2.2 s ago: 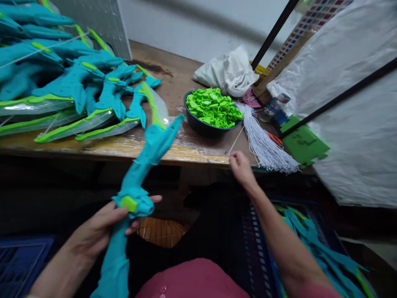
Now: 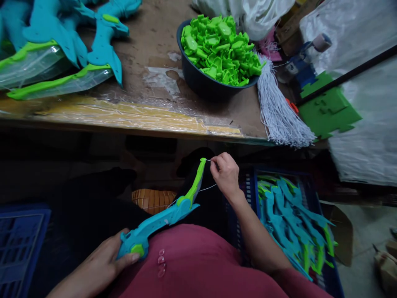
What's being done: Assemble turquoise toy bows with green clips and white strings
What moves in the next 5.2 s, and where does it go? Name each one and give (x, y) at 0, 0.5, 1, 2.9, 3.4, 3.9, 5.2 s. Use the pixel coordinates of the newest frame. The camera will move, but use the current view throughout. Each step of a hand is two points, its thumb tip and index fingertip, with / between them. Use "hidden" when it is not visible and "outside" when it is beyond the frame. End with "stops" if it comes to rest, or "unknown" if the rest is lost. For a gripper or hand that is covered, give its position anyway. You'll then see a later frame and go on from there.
turquoise toy bow with green limbs: (136, 242) (137, 241) (137, 242) (117, 246) (136, 249) (157, 252) (117, 274)
white string: (208, 187) (208, 189) (208, 189) (142, 230) (118, 271) (145, 255) (160, 235)
left hand: (134, 248)/(132, 235) (137, 248)/(133, 238) (138, 247)/(134, 239) outside/(59, 268) unknown
right hand: (214, 160)/(210, 164) (213, 162)/(210, 165) (213, 161)/(211, 165) (71, 231)/(36, 251) outside outside (70, 239)/(69, 247)

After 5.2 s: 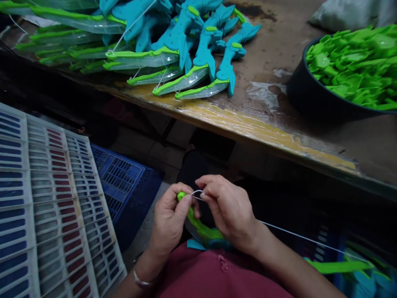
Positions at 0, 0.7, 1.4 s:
turquoise toy bow with green limbs: (217, 241) (238, 242) (227, 242)
right hand: (203, 196)/(201, 200) (193, 200)/(201, 203) (199, 196)/(200, 201)

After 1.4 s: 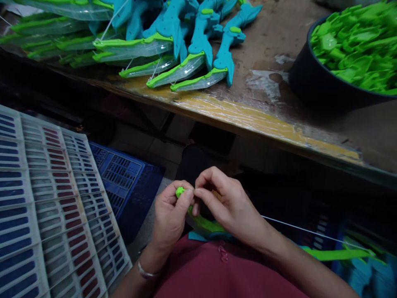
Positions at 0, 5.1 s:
left hand: (192, 187)/(193, 196) (214, 171)/(204, 180)
right hand: (197, 190)/(198, 195) (356, 73)/(353, 68)

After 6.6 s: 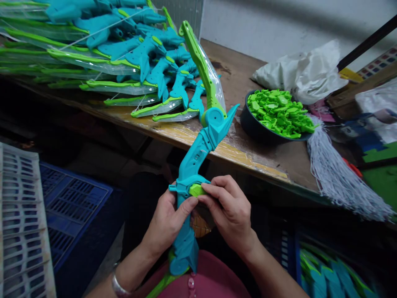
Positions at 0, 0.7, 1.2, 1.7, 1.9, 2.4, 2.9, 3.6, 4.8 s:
turquoise toy bow with green limbs: (188, 186) (188, 193) (173, 185) (159, 178) (158, 177) (171, 213) (183, 241) (197, 258) (184, 233)
green plastic clip: (197, 190) (198, 198) (172, 184) (148, 171) hidden hidden hidden hidden (187, 244)
green plastic clip: hidden hidden hidden (292, 120) (298, 114) (191, 219) (197, 241) (204, 265) hidden
left hand: (198, 195)/(197, 193) (198, 199)/(193, 209) unknown
right hand: (201, 195)/(198, 188) (194, 207)/(198, 188) (283, 117)/(279, 124) (284, 118)/(281, 121) (293, 111)/(289, 113) (199, 223)/(185, 222) (194, 251)/(193, 255) (202, 269)/(193, 251) (322, 179)/(318, 178)

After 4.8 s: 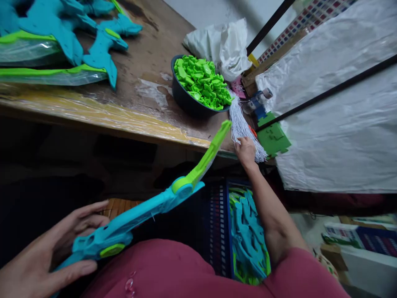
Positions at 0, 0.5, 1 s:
turquoise toy bow with green limbs: (105, 240) (101, 230) (130, 245)
white string: (239, 137) (230, 128) hidden
green plastic clip: (112, 250) (99, 241) (131, 252)
left hand: (99, 258)/(105, 211) (102, 253)/(113, 232) (124, 271)/(137, 261)
right hand: (237, 141)/(235, 142) (227, 146)/(223, 149) unknown

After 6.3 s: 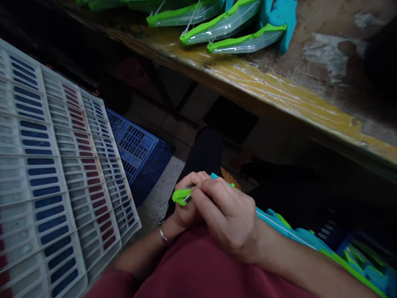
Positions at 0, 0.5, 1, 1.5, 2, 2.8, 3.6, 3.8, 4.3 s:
turquoise toy bow with green limbs: hidden (285, 223) (244, 214) (300, 230) (304, 229) (226, 204) (226, 203) (305, 227) (305, 230)
white string: (282, 227) (310, 207) (342, 221) (330, 224) (334, 220) (342, 224) (341, 222) (329, 217) (333, 224)
right hand: (199, 203)/(189, 201) (200, 182)/(196, 179) (241, 175)/(239, 182) (210, 183)/(210, 187) (221, 172)/(215, 181) (216, 185)/(213, 185) (221, 180)/(222, 185) (221, 176)/(223, 182) (218, 178)/(220, 178)

